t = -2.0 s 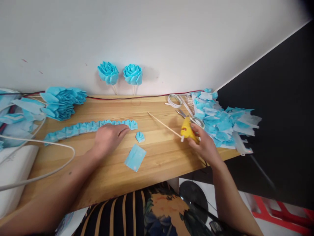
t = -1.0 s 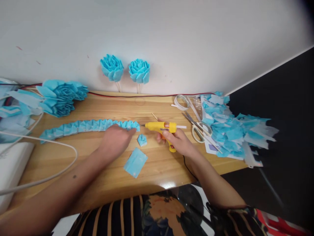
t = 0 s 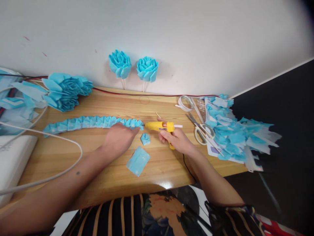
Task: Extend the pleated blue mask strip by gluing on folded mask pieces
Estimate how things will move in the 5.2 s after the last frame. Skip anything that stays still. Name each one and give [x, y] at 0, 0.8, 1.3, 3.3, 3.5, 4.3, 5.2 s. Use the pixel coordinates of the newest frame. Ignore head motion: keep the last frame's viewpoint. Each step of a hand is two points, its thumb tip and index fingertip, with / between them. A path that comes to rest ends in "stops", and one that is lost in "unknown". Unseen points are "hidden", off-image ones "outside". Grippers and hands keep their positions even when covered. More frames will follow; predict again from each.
yellow hot glue gun: [163, 128] [164, 127] [191, 140] [195, 143] stops
small folded blue mask petal: [145, 139] [145, 139] [145, 139] [143, 127] stops
right hand: [159, 131]/[162, 140] [163, 137]/[162, 116] [193, 143]/[186, 135] [148, 126]/[147, 128] [148, 126]/[147, 128] [148, 126]/[141, 121] [164, 132]/[156, 130]

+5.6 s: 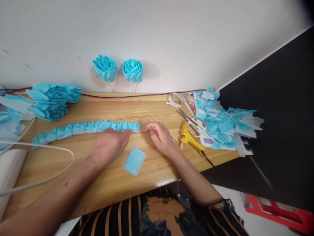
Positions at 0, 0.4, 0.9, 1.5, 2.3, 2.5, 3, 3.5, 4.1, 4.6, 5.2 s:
thin white tape roll: [176, 99] [176, 99] [176, 99] [176, 99] [176, 99] [176, 99] [176, 99] [176, 99] [176, 99] [176, 99] [169, 103]
white tape roll: [176, 102] [176, 102] [176, 102] [176, 102] [176, 102] [176, 102] [176, 102] [176, 102] [176, 102] [176, 102] [167, 107]
left hand: [125, 135]/[129, 134] [127, 134]/[130, 136] [129, 135]/[131, 136] [130, 134]/[132, 133] [127, 131]/[123, 137] [128, 131]/[126, 133] [121, 133]/[126, 137] [121, 133]/[127, 136] [121, 133]/[128, 132] [120, 127]/[125, 122] [149, 131]/[144, 133]
right hand: [153, 131]/[146, 130] [150, 132]/[143, 131] [147, 134]/[140, 132] [159, 127]/[153, 127] [161, 123]/[159, 126] [164, 124]/[158, 120] [161, 128]/[154, 126] [158, 127]/[154, 122] [152, 129]/[154, 136] [179, 107]/[176, 102] [172, 112]/[172, 112]

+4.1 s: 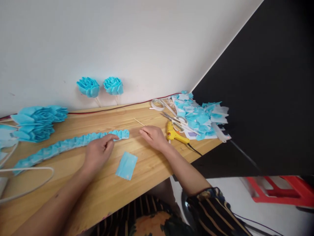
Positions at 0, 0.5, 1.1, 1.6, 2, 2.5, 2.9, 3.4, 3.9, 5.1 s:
thin white tape roll: [158, 104] [158, 104] [151, 107] [152, 105] [151, 111] [154, 100] [165, 99] [208, 101] [296, 118] [274, 120]
white tape roll: [157, 106] [157, 106] [150, 111] [152, 110] [150, 115] [147, 136] [127, 130] [135, 132] [160, 110] [158, 108]
left hand: [110, 140]/[118, 139] [108, 134]/[113, 129] [133, 131]/[130, 134] [141, 117]/[139, 123] [146, 119]/[141, 118] [138, 123]/[135, 129] [114, 119]/[111, 125] [137, 116]/[137, 115] [160, 104]/[166, 98] [157, 114]/[164, 110]
right hand: [139, 132]/[142, 138] [161, 110]/[158, 106] [155, 114]/[155, 114] [154, 111]/[155, 114] [155, 120]/[159, 123] [160, 102]/[159, 108] [172, 91]/[169, 95] [219, 95]/[222, 95] outside [293, 122]/[293, 119]

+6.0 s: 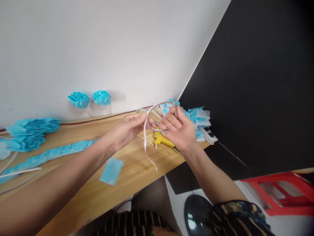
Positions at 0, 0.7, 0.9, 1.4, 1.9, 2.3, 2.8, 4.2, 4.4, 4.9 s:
thin white tape roll: [162, 117] [114, 137] [108, 130] [110, 135] [116, 134] [123, 127] [128, 123] [104, 124] [105, 126] [110, 127]
wooden skewer: hidden hidden hidden hidden hidden hidden hidden hidden [165, 129] [144, 147]
left hand: [150, 113]/[154, 123] [103, 135]/[110, 144] [92, 138]/[103, 142] [104, 138]/[105, 146] [113, 135]/[109, 142] [114, 133]/[116, 130] [120, 130]/[121, 133] [100, 131]/[98, 134] [98, 135]/[98, 135] [103, 135]/[103, 136]
right hand: [175, 105]/[170, 114] [119, 123]/[125, 129] [124, 115]/[124, 123] [108, 127]/[118, 131] [117, 133]/[119, 135] [129, 123]/[132, 126] [139, 116]/[142, 120] [164, 127]/[167, 127] [164, 128]/[167, 130] [139, 139]/[142, 143]

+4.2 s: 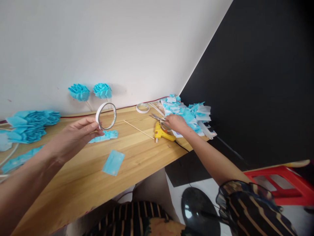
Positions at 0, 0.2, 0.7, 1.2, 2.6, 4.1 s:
thin white tape roll: [106, 116] [107, 118] [112, 118] [114, 119] [117, 133] [112, 131]
white-handled scissors: [163, 121] [163, 121] [163, 121] [162, 121] [125, 120] [119, 148]
wooden skewer: hidden [166, 123] [147, 140] [134, 139] stops
left hand: [102, 123]/[100, 126] [101, 126]/[100, 127] [106, 126]/[106, 128] [106, 125]/[105, 130] [107, 139]/[114, 135] [107, 145]/[109, 143]
right hand: [165, 122]/[167, 121] [164, 123]/[167, 125] [140, 132]/[143, 137] [164, 125]/[162, 120] [126, 124]/[123, 119] [126, 149]/[119, 154]

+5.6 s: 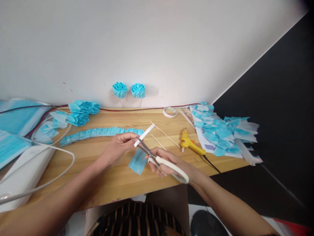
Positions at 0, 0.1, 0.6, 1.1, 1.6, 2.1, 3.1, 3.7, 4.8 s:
thin white tape roll: [146, 133] [144, 131] [143, 130] [147, 132] [146, 140] [165, 116] [166, 126] stops
white-handled scissors: [156, 159] [157, 172] [165, 155] [160, 151] [159, 160] [185, 161] [196, 132] stops
small piece of white tape: hidden hidden hidden hidden [138, 152] [166, 150] [159, 140] [150, 135] [143, 134]
left hand: [140, 140]/[140, 143] [139, 137]/[139, 142] [136, 135]/[140, 140] [142, 142]/[143, 145] [146, 143]/[144, 148] [167, 123]/[164, 126] [159, 144]/[155, 148] [146, 136]/[147, 137] [136, 133]/[136, 136]
right hand: [157, 168]/[147, 160] [151, 185]/[143, 169] [172, 164]/[159, 158] [162, 155]/[153, 154] [160, 168]/[152, 161] [185, 172]/[174, 158] [200, 136]/[198, 130] [155, 134]/[155, 136] [145, 131]/[145, 133]

